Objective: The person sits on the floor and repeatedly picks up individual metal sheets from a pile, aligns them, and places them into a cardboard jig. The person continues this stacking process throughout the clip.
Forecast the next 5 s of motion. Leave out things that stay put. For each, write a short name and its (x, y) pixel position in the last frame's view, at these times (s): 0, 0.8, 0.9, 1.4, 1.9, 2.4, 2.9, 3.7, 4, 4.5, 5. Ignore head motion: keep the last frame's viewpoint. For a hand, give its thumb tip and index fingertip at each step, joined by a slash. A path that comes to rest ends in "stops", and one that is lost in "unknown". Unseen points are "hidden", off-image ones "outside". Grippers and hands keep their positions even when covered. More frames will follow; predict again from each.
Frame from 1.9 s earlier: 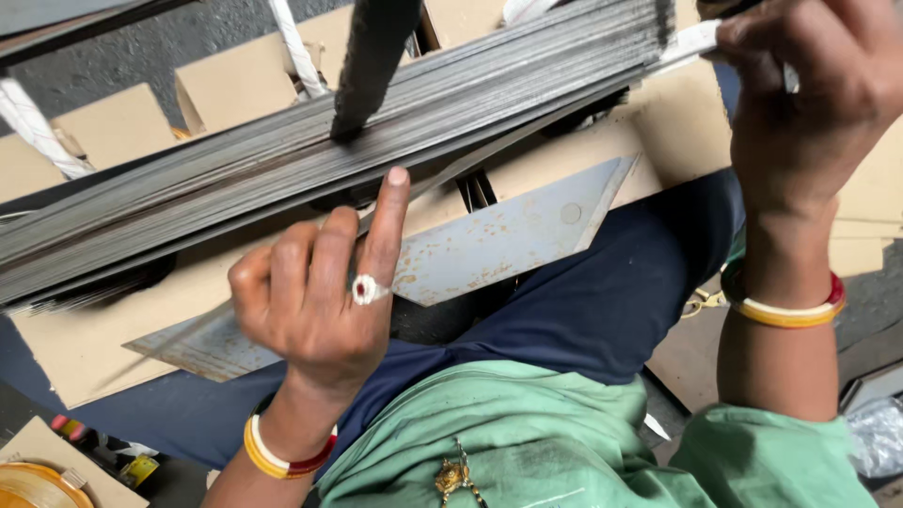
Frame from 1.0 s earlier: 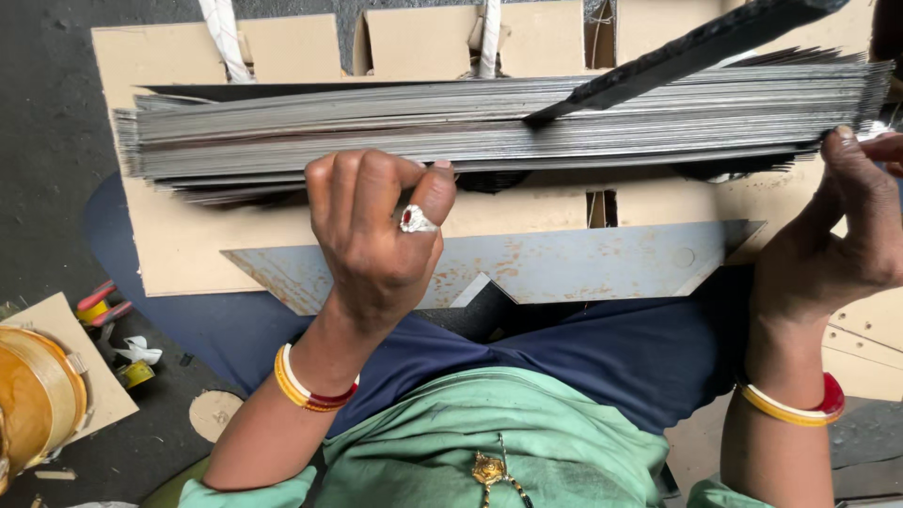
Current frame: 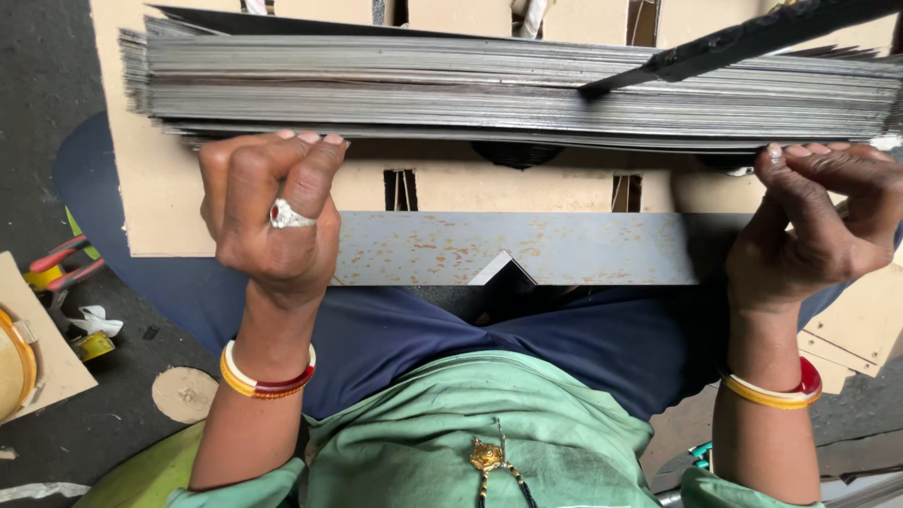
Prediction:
rust-spotted notched metal sheet: (505, 234) (505, 234) (505, 234) (506, 233) (510, 232) (521, 242) (504, 206) (514, 143) (502, 143) (521, 140) (537, 222)
left hand: (332, 126)/(339, 142) (495, 292)/(478, 208) (492, 287)/(474, 213) (493, 283)/(475, 214) (497, 279)/(472, 215) (480, 259)/(482, 211) (149, 135)/(141, 147) (99, 119)/(102, 111) (130, 158)/(133, 163) (452, 145)/(439, 127) (517, 226)/(526, 205)
right hand: (772, 166)/(758, 163) (545, 279)/(576, 210) (534, 282)/(564, 214) (535, 278)/(561, 210) (528, 282)/(560, 211) (564, 260)/(612, 228) (584, 216)/(575, 200) (564, 167)/(560, 135) (627, 162)/(638, 144) (622, 146)/(637, 143) (531, 277)/(563, 225)

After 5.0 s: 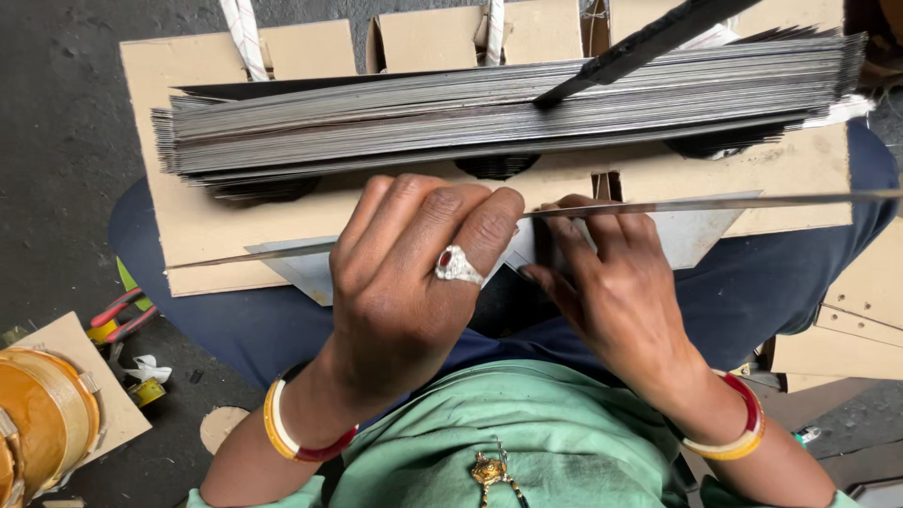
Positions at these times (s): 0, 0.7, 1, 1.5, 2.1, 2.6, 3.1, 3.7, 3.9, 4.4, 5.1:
rust-spotted notched metal sheet: (515, 216) (513, 236) (524, 251) (530, 261) (493, 228) (460, 168) (481, 143) (492, 146) stops
left hand: (493, 219)/(493, 198) (486, 257)/(488, 213) (508, 272)/(515, 226) (505, 275)/(518, 238) (228, 210)/(220, 206) (169, 160)/(160, 166) (187, 185)/(168, 190) (462, 155)/(441, 165) (464, 141)/(454, 146) (291, 169)/(287, 173) (323, 155)/(325, 176)
right hand: (530, 273)/(553, 221) (540, 274)/(559, 248) (562, 300)/(589, 252) (551, 268)/(591, 237) (578, 239)/(566, 214) (555, 186)/(534, 161) (559, 148)/(562, 129) (590, 138)/(592, 152) (575, 134)/(584, 153) (636, 149)/(637, 146) (676, 153)/(676, 165)

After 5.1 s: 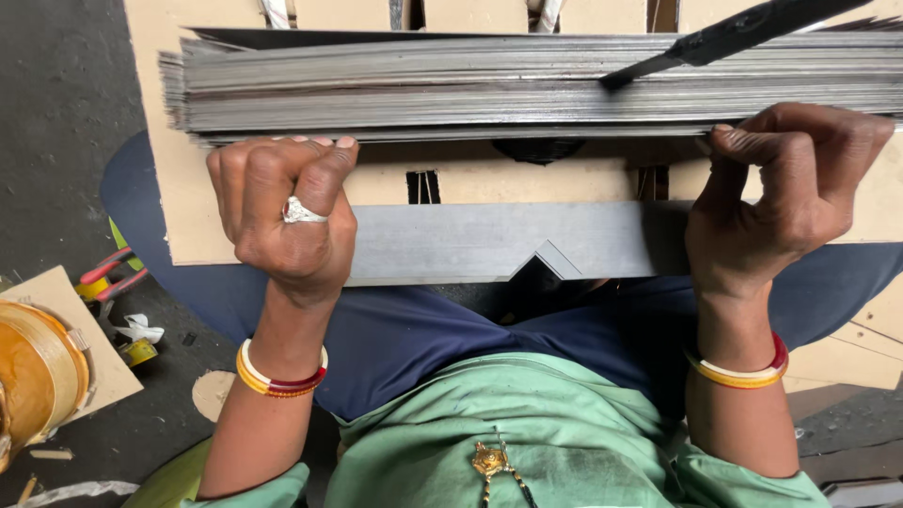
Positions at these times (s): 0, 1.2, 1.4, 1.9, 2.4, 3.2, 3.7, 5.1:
grey notched metal sheet: (545, 226) (541, 224) (540, 229) (581, 205) (610, 169) (562, 155) (556, 134) hidden
left hand: (353, 123)/(355, 147) (519, 274)/(513, 202) (489, 257)/(492, 229) (531, 210)/(545, 205) (562, 157)/(586, 157) (551, 137)/(550, 144) (422, 124)/(425, 136) (524, 284)/(510, 200)
right hand: (730, 152)/(730, 166) (560, 262)/(599, 192) (592, 258)/(610, 213) outside outside outside (875, 149)/(873, 139) (588, 276)/(621, 196)

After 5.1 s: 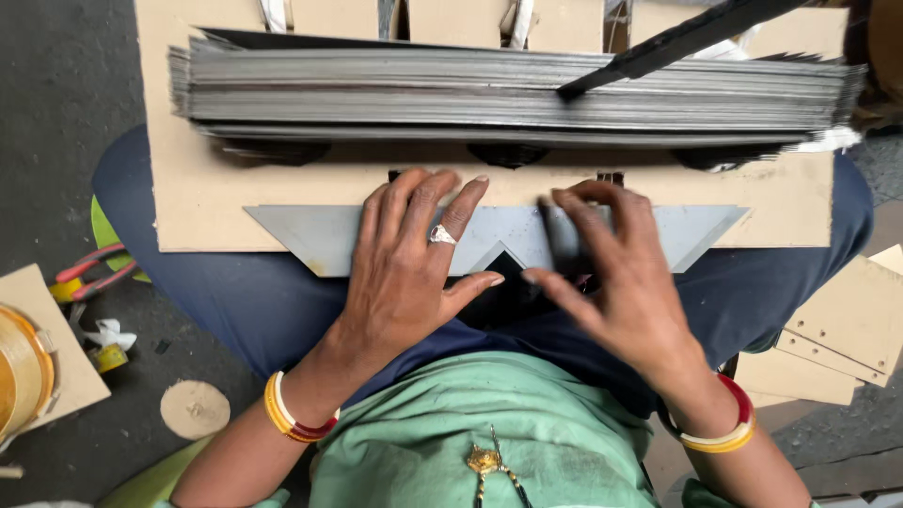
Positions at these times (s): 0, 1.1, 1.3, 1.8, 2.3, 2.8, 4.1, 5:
grey notched metal sheet: (498, 227) (500, 221) (507, 219) (493, 235) (476, 144) (494, 155) (509, 133) (504, 141)
left hand: (489, 270)/(475, 191) (492, 264)/(474, 197) (496, 269)/(480, 188) (346, 214)/(352, 193) (159, 105)/(145, 116) (162, 122)/(148, 130) (415, 146)/(402, 129) (314, 127)/(313, 149)
right hand: (546, 264)/(573, 191) (526, 267)/(549, 192) (530, 265)/(562, 192) (584, 253)/(587, 227) (586, 194)/(581, 166) (605, 191)/(601, 172) (614, 151)/(620, 142) (647, 156)/(641, 158)

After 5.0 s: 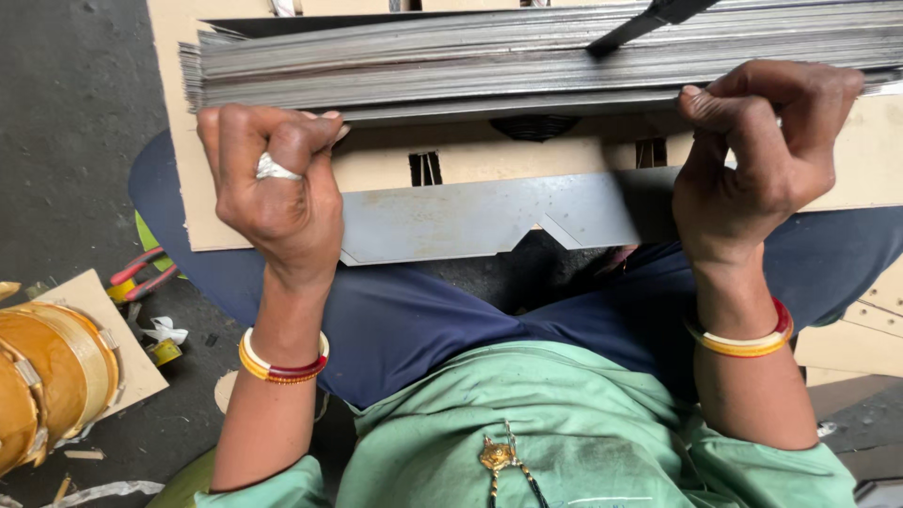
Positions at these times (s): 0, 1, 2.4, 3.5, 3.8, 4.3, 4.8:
grey notched metal sheet: (538, 203) (538, 203) (586, 141) (546, 117) (549, 114) (544, 111) (538, 112)
left hand: (335, 110)/(334, 132) (495, 242)/(470, 159) (526, 144)/(574, 115) (517, 96)/(516, 108) (508, 114)/(513, 122) (518, 113)/(511, 123) (381, 109)/(388, 120)
right hand: (701, 111)/(694, 113) (606, 185)/(628, 138) outside outside outside/(891, 109) (897, 118)/(886, 103) (850, 126)/(843, 125)

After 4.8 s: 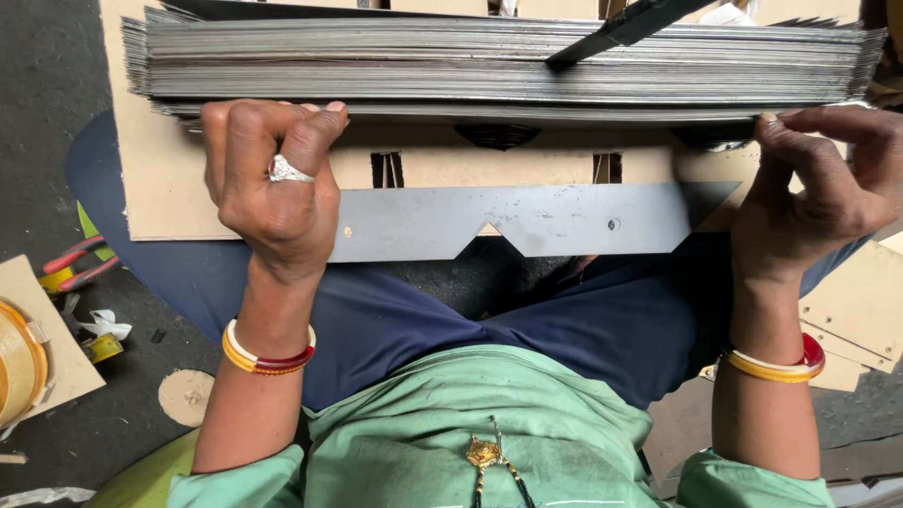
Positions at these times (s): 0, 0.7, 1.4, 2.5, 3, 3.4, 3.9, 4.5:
notched metal sheet with two holes: (488, 209) (488, 209) (488, 209) (429, 203) (413, 124) (420, 129) (436, 112) (477, 114)
left hand: (335, 102)/(340, 113) (313, 106)/(334, 105) (264, 142)/(257, 124) (271, 182)/(273, 170) (109, 75)/(86, 85) (99, 87)/(77, 87) (94, 94)/(78, 85) (167, 115)/(176, 129)
right hand: (770, 149)/(764, 148) (755, 138)/(750, 135) (721, 139)/(740, 108) (559, 224)/(567, 205) (551, 167)/(547, 155) (562, 168)/(553, 145) (558, 137)/(555, 107) (594, 128)/(595, 120)

